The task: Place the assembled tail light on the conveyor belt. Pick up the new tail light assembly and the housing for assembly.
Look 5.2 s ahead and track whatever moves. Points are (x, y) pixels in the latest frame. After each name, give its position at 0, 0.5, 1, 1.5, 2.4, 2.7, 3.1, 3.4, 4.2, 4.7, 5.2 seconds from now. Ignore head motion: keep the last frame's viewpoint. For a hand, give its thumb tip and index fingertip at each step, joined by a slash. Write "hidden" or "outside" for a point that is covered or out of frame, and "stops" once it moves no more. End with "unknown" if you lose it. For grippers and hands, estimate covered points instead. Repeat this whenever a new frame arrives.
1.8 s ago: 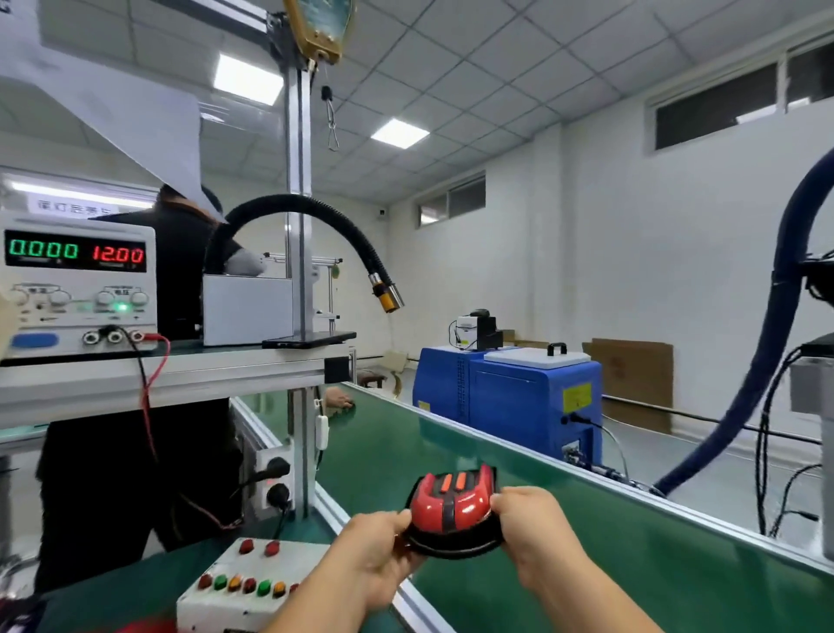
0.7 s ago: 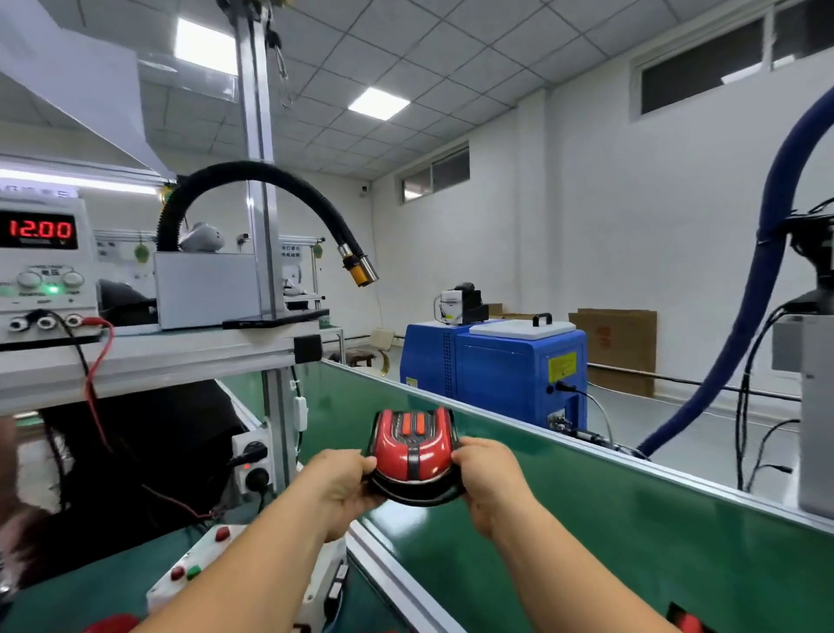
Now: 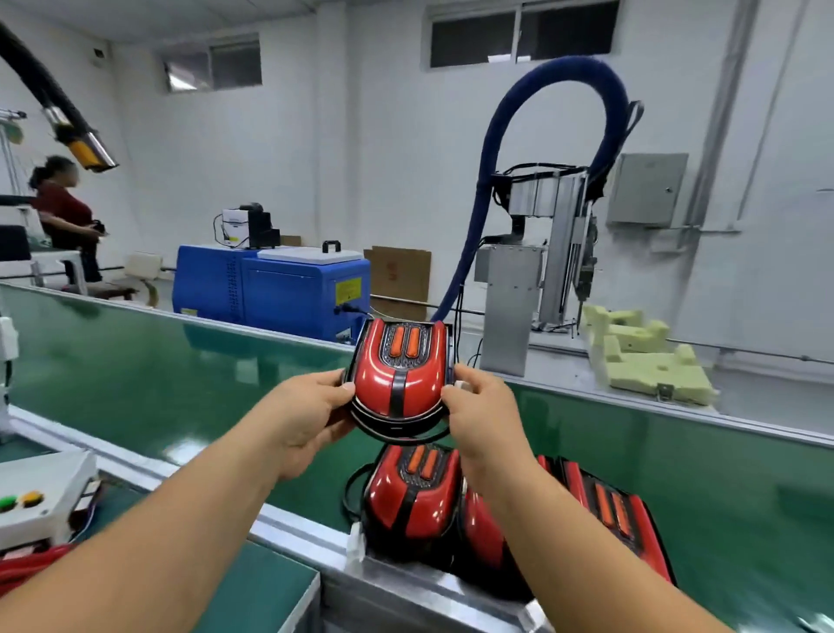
assembled red and black tail light: (400, 376) (420, 453) (427, 449) (415, 448) hidden hidden hidden hidden hidden hidden hidden
left hand: (353, 388)/(374, 380) (365, 470)/(395, 468) (371, 436)/(373, 446) (360, 414)/(354, 401) outside outside outside outside outside unknown
right hand: (443, 392)/(448, 363) (466, 479)/(468, 449) (464, 464)/(467, 472) (438, 428)/(443, 443) outside outside outside outside outside outside outside

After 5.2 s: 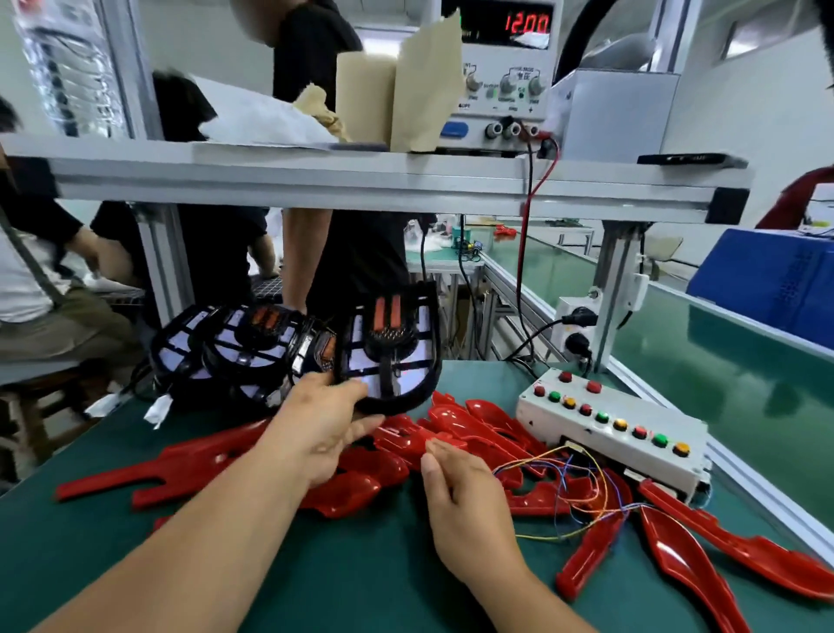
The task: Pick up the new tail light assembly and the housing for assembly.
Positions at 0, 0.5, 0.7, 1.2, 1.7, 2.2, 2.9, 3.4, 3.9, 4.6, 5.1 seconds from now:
black tail light base with orange strips: (390, 345) (410, 437) (373, 544) (351, 511) (335, 459) (346, 462) (365, 476) (367, 477) (405, 453) (400, 422) (399, 421)
curved red plastic lens cover: hidden hidden hidden hidden (540, 501) (534, 400) (385, 526) (372, 528) (411, 505) (409, 471) (407, 472)
left hand: (366, 385)/(372, 370) (288, 396)/(307, 436) (320, 433)/(342, 442) (312, 442)/(324, 436) (272, 411)/(303, 413) (283, 410)/(306, 409) (311, 420)/(323, 419) (309, 417)/(324, 418) (378, 459)/(333, 378) (369, 478)/(341, 380) (371, 480)/(322, 376)
right hand: (425, 446)/(419, 426) (471, 417)/(450, 420) (425, 483)/(408, 476) (513, 442)/(495, 434) (510, 476)/(498, 473) (597, 366)/(589, 384) (439, 433)/(445, 467) (420, 459)/(451, 437) (445, 436)/(457, 410) (461, 443)/(446, 415) (457, 445)/(445, 412)

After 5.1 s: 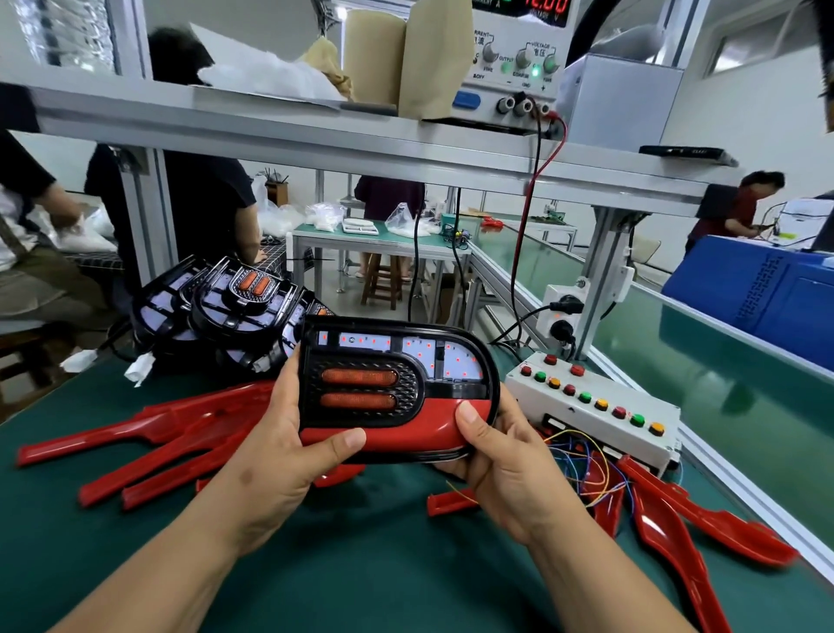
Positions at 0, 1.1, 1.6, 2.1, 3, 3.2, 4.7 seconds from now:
black tail light base with orange strips: (395, 388) (420, 397) (430, 389) (477, 354) (348, 349) (341, 347) (420, 432)
curved red plastic lens cover: (404, 433) (428, 434) (436, 423) (475, 382) (361, 372) (354, 370) (424, 476)
curved red plastic lens cover: (182, 474) (234, 448) (240, 411) (328, 435) (184, 488) stops
curved red plastic lens cover: hidden hidden hidden hidden (453, 452) (443, 451) (439, 383)
left hand: (370, 438)/(324, 334) (231, 463)/(228, 433) (231, 408)/(256, 416) (266, 433)/(267, 421) (282, 370)/(319, 371) (278, 372)/(316, 373) (363, 471)/(378, 393)
right hand: (454, 409)/(442, 380) (473, 400)/(457, 389) (483, 393)/(470, 389) (534, 372)/(511, 382) (483, 466)/(469, 461) (472, 455)/(470, 458) (513, 365)/(489, 385)

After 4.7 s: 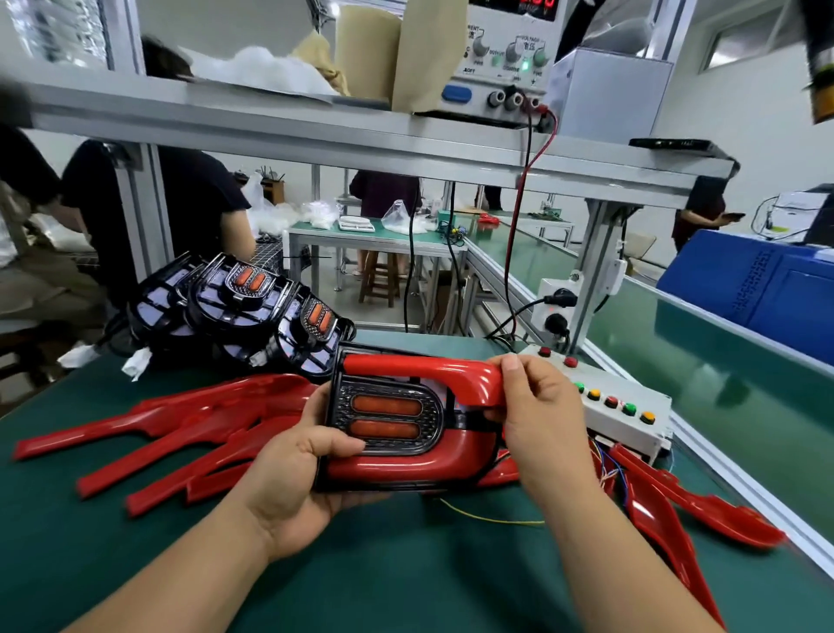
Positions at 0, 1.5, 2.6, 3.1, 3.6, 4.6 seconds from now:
black tail light base with orange strips: (414, 420) (385, 431) (383, 440) (385, 435) (387, 429) (355, 368)
curved red plastic lens cover: (420, 465) (396, 480) (401, 610) (401, 610) (401, 610) (408, 614)
curved red plastic lens cover: (433, 373) (395, 385) (391, 393) (394, 389) (395, 383) (361, 327)
left hand: (359, 458)/(373, 383) (327, 367)/(347, 356) (331, 376)/(353, 371) (323, 363)/(368, 384) (322, 358)/(368, 380) (289, 363)/(324, 366)
right hand: (506, 354)/(482, 374) (447, 396)/(428, 379) (438, 388)/(429, 378) (439, 387)/(428, 387) (453, 385)/(434, 389) outside

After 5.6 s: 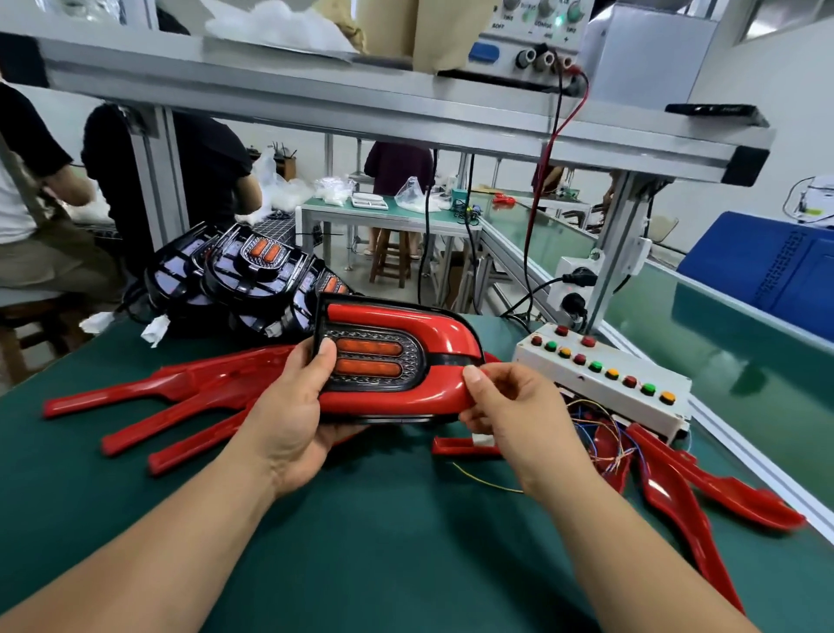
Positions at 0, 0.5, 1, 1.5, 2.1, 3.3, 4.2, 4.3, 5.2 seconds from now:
black tail light base with orange strips: (395, 360) (401, 349) (405, 361) (406, 362) (413, 364) (459, 331) (477, 328) (474, 325) (345, 317)
curved red plastic lens cover: (407, 398) (414, 403) (398, 408) (403, 413) (416, 404) (450, 362) (471, 354) (468, 353) (356, 336)
curved red plastic lens cover: (202, 442) (202, 442) (202, 442) (202, 442) (202, 442) (202, 442) (202, 442) (350, 395) (367, 400)
curved red plastic lens cover: (410, 322) (417, 374) (428, 391) (428, 407) (434, 409) (415, 532) stops
curved red plastic lens cover: (223, 445) (223, 445) (223, 445) (223, 445) (223, 445) (223, 445) (319, 430) (331, 464) (331, 464)
left hand: (332, 336)/(352, 331) (380, 396)/(359, 330) (379, 392)/(366, 344) (389, 411)/(362, 337) (360, 402)/(374, 360) (221, 309)/(230, 306) (317, 425)/(339, 429) (325, 390)/(344, 383) (320, 348)/(318, 325)
right hand: (468, 365)/(465, 378) (462, 362)/(460, 359) (461, 369)/(461, 357) (461, 383)/(449, 377) (470, 380)/(456, 373) (507, 354)/(497, 344) (526, 350)/(516, 344) (520, 348)/(513, 341) (558, 396)/(554, 400)

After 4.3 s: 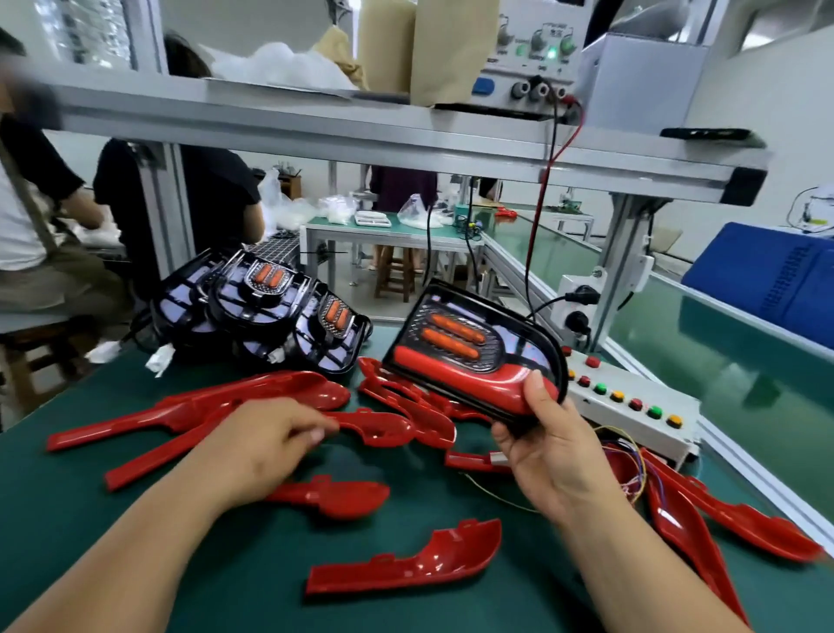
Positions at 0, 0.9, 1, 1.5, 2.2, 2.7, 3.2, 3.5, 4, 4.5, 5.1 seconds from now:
black tail light base with orange strips: (474, 352) (345, 348) (342, 344) (334, 340) (339, 340) (345, 345) (358, 356) (394, 377) (428, 403) (441, 410) (413, 433)
curved red plastic lens cover: (469, 381) (358, 367) (355, 361) (349, 359) (355, 360) (361, 367) (375, 381) (407, 417) (436, 450) (446, 459) (423, 474)
curved red plastic lens cover: (352, 424) (368, 430) stops
curved red plastic lens cover: (478, 461) (478, 461) (478, 461) (532, 492) (512, 497) (526, 493) (568, 401) (581, 306) (450, 359) (447, 375) (413, 411)
curved red plastic lens cover: hidden (432, 433) (432, 433) (432, 433) (446, 420) (461, 444) (461, 444) (461, 444) hidden hidden hidden
left hand: (326, 420)/(345, 411) (320, 382)/(318, 356) (319, 383)/(322, 359) (302, 367)/(316, 351) (308, 371)/(318, 348) (313, 374)/(322, 347) (306, 364)/(327, 352) (329, 372)/(354, 358) (366, 389)/(390, 368) (380, 397)/(397, 367) (363, 397)/(350, 368)
right hand: (521, 376)/(514, 367) (561, 421)/(558, 425) (556, 427)/(542, 422) (550, 466)/(530, 427) (488, 427)/(487, 403) (526, 447)/(557, 464) (610, 345)/(605, 361) (649, 337)/(653, 303) (508, 376)/(507, 361) (495, 385)/(512, 354) (460, 404)/(474, 359)

